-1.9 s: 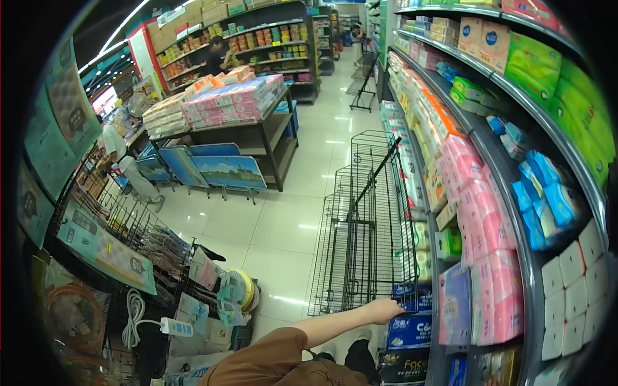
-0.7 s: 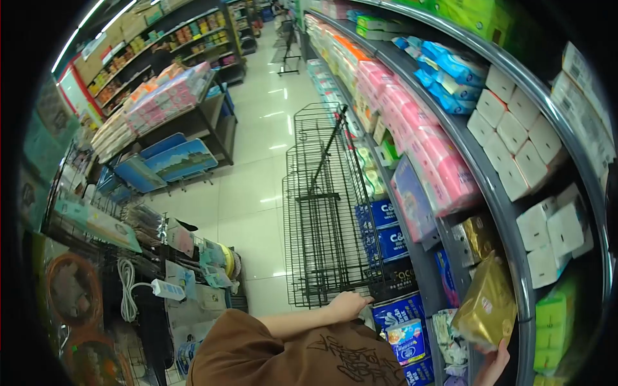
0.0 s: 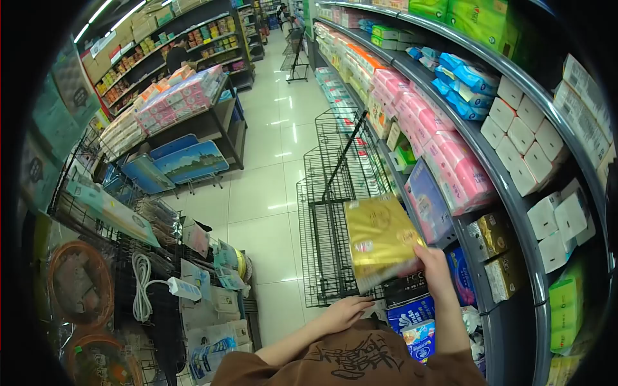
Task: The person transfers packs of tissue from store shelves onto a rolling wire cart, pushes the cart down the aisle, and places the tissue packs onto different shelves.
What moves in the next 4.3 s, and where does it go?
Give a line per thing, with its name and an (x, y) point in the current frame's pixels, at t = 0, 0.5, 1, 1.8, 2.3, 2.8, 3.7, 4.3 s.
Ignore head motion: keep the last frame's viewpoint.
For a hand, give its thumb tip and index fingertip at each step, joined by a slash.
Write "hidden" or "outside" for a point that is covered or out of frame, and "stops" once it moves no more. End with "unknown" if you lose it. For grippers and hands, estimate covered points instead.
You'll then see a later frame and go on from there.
black wire rolling cart: (343, 212) (361, 211) (369, 203) (347, 205) (338, 208) (328, 203) (330, 210) (367, 210)
gold tissue pack: (382, 239) (356, 212) (356, 212) (356, 212) (356, 212) (356, 212) (343, 172) (347, 161)
gold tissue pack: (488, 234) (488, 234) (488, 234) (482, 244) (376, 201) (368, 197) (351, 148) (350, 144)
left hand: (363, 313)/(371, 303) (369, 301)/(377, 295) (371, 277)/(376, 267) (343, 274)/(347, 266) (354, 283)/(358, 277) stops
right hand: (418, 247)/(406, 258) (454, 269)/(448, 268) (500, 249)/(484, 255) (500, 258)/(485, 263) (398, 239)/(385, 249) (385, 218)/(374, 228) (369, 174)/(369, 178) (512, 280)/(498, 279)

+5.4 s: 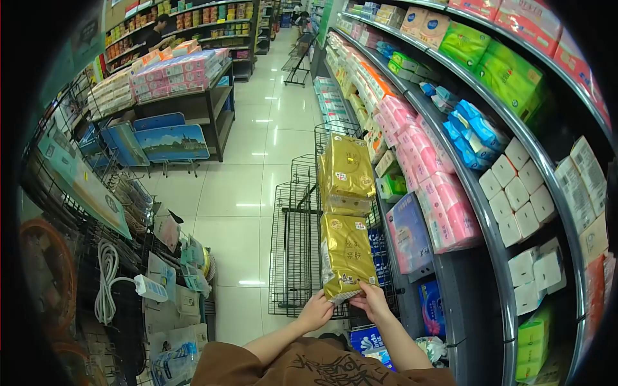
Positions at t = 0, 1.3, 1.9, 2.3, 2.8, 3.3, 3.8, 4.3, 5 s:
black wire rolling cart: (323, 232) (365, 249) (358, 272) (354, 282) (350, 275) (361, 283) (378, 322) (387, 360) (385, 372)
gold tissue pack: (344, 188) (359, 150) (361, 156) (360, 157) (354, 151) (359, 155) (372, 197) (380, 232) (374, 239)
gold tissue pack: (350, 167) (363, 139) (367, 148) (366, 146) (360, 142) (369, 148) (390, 187) (402, 228) (397, 238)
gold tissue pack: (348, 254) (365, 216) (371, 234) (367, 231) (359, 217) (365, 221) (374, 269) (378, 311) (372, 317)
left hand: (332, 309)/(334, 304) (341, 310)/(341, 310) (362, 330)/(362, 317) (359, 330)/(359, 317) (386, 315)/(383, 303) (407, 320)/(385, 314) (411, 369)/(389, 367) outside outside
right hand: (363, 280)/(356, 284) outside outside outside outside outside outside unknown

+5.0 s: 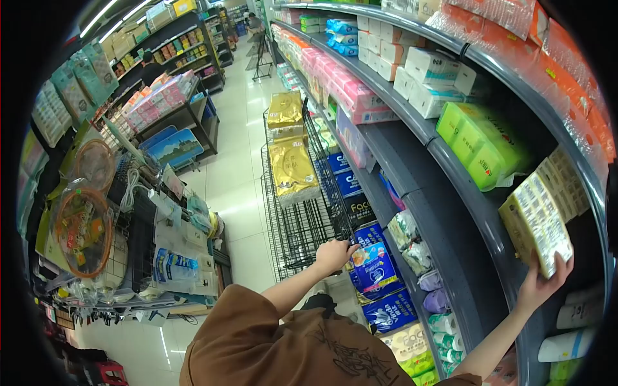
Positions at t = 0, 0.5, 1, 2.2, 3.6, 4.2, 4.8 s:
black wire rolling cart: (299, 198) (284, 184) (268, 179) (288, 189) (301, 192) stops
pale yellow tissue multipack: (536, 224) (401, 227) (331, 180) (312, 146) (315, 150) stops
pale yellow tissue multipack: (563, 183) (563, 183) (563, 183) (563, 183) (550, 205) (553, 194) (411, 249)
left hand: (358, 247)/(344, 252) (349, 259)/(354, 228) (311, 239)/(314, 229) (313, 250)/(316, 241) (324, 255)/(333, 244) (341, 263)/(352, 257) (330, 248)/(347, 223)
right hand: (541, 255)/(563, 254) (419, 210)/(455, 191) (324, 183)/(342, 162) (308, 157)/(311, 139) (547, 192)/(550, 155) (536, 193)/(532, 167) (388, 263)/(454, 233)

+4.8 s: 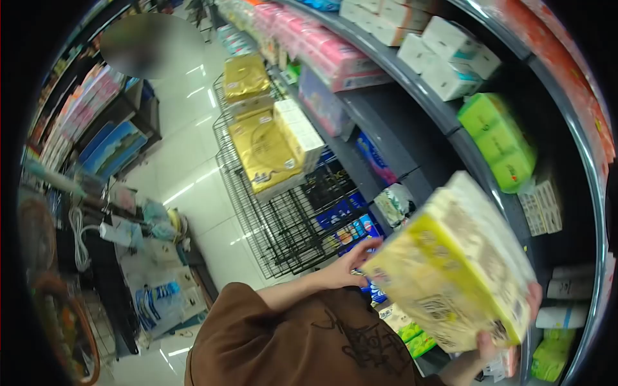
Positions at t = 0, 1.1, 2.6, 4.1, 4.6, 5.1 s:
pale yellow tissue multipack: (454, 268) (311, 210) (319, 208) (317, 207) (311, 211) (306, 215)
pale yellow tissue multipack: (541, 207) (541, 207) (543, 194) (510, 280) (303, 238) (343, 239)
pale yellow tissue multipack: hidden hidden hidden (553, 278) (328, 193) (273, 211)
left hand: (369, 282)/(375, 240) (261, 212)/(257, 198) (308, 223)/(292, 210) (323, 239)/(307, 219) (269, 260)/(283, 240) (245, 227)/(244, 213)
right hand: (482, 331)/(527, 290) (354, 224)/(358, 209) (531, 210)/(553, 184) (508, 304)/(533, 302) (348, 281)/(367, 246) (380, 261)/(384, 237)

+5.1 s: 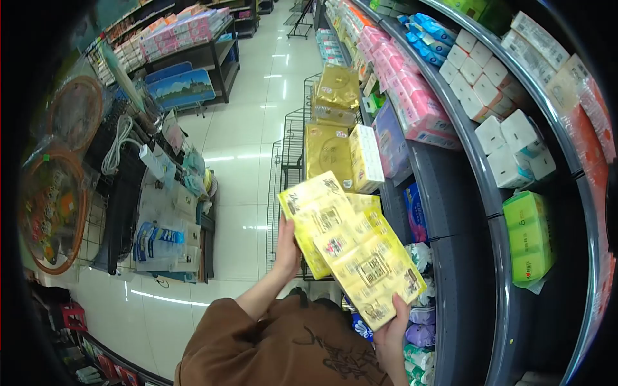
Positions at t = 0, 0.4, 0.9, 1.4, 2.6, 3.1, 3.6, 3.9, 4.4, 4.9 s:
black wire rolling cart: (309, 179) (309, 179) (309, 179) (309, 179) (309, 179) (309, 179) (309, 179) (309, 179) (314, 155) (307, 179)
gold tissue pack: (334, 104) (334, 104) (334, 104) (334, 104) (334, 104) (334, 104) (334, 104) (334, 104) (338, 115) (337, 121)
gold tissue pack: (339, 86) (339, 86) (339, 86) (339, 86) (339, 86) (339, 86) (339, 86) (339, 86) (352, 103) (348, 105)
pale yellow tissue multipack: (372, 267) (404, 289) (394, 218) (336, 154) (343, 163) (343, 163) (343, 163) (343, 163) (344, 165) (346, 167)
pale yellow tissue multipack: (317, 217) (320, 147) (333, 152) (333, 152) (333, 152) (333, 152) (333, 152) (333, 152) (339, 158) (345, 163)
left hand: (291, 219)/(293, 206) (320, 148)/(303, 135) (295, 195)/(287, 187) (248, 378)/(246, 379) (198, 338)/(201, 342) (219, 218)/(221, 219) (241, 160)/(242, 162) (237, 134)/(237, 137) (223, 107)/(222, 112) (258, 68)/(258, 71)
right hand: (394, 299)/(404, 281) (422, 316)/(426, 302) (429, 245)/(417, 230) (350, 180)/(345, 180) (255, 272)/(258, 266) (242, 193)/(246, 192) (270, 151)/(274, 152) (287, 80)/(296, 75) (314, 83)/(322, 86) (316, 85)/(324, 90)

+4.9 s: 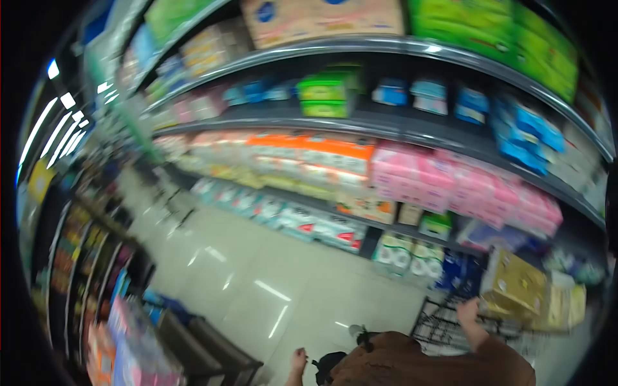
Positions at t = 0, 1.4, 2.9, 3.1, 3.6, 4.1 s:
black wire rolling cart: (473, 328) (419, 320) (320, 288) (302, 278) (273, 267) (246, 258)
gold tissue pack: (507, 296) (441, 311) (268, 241) (247, 226) (220, 212) (199, 208)
gold tissue pack: (516, 282) (443, 294) (268, 228) (247, 214) (220, 204) (199, 204)
pale yellow tissue multipack: (567, 306) hidden (341, 265) (299, 261) (245, 232) (211, 220)
pale yellow tissue multipack: (554, 304) hidden (272, 243) (242, 228) (211, 207) (192, 204)
left hand: (303, 351)/(303, 350) (224, 324)/(227, 325) (171, 243)/(174, 245) (169, 236)/(171, 239) (181, 203)/(184, 205) (178, 210)/(179, 212)
right hand: (461, 306)/(474, 298) (385, 308)/(380, 310) (240, 234)/(248, 232) (225, 220)/(233, 219) (201, 210)/(207, 207) (179, 208)/(184, 206)

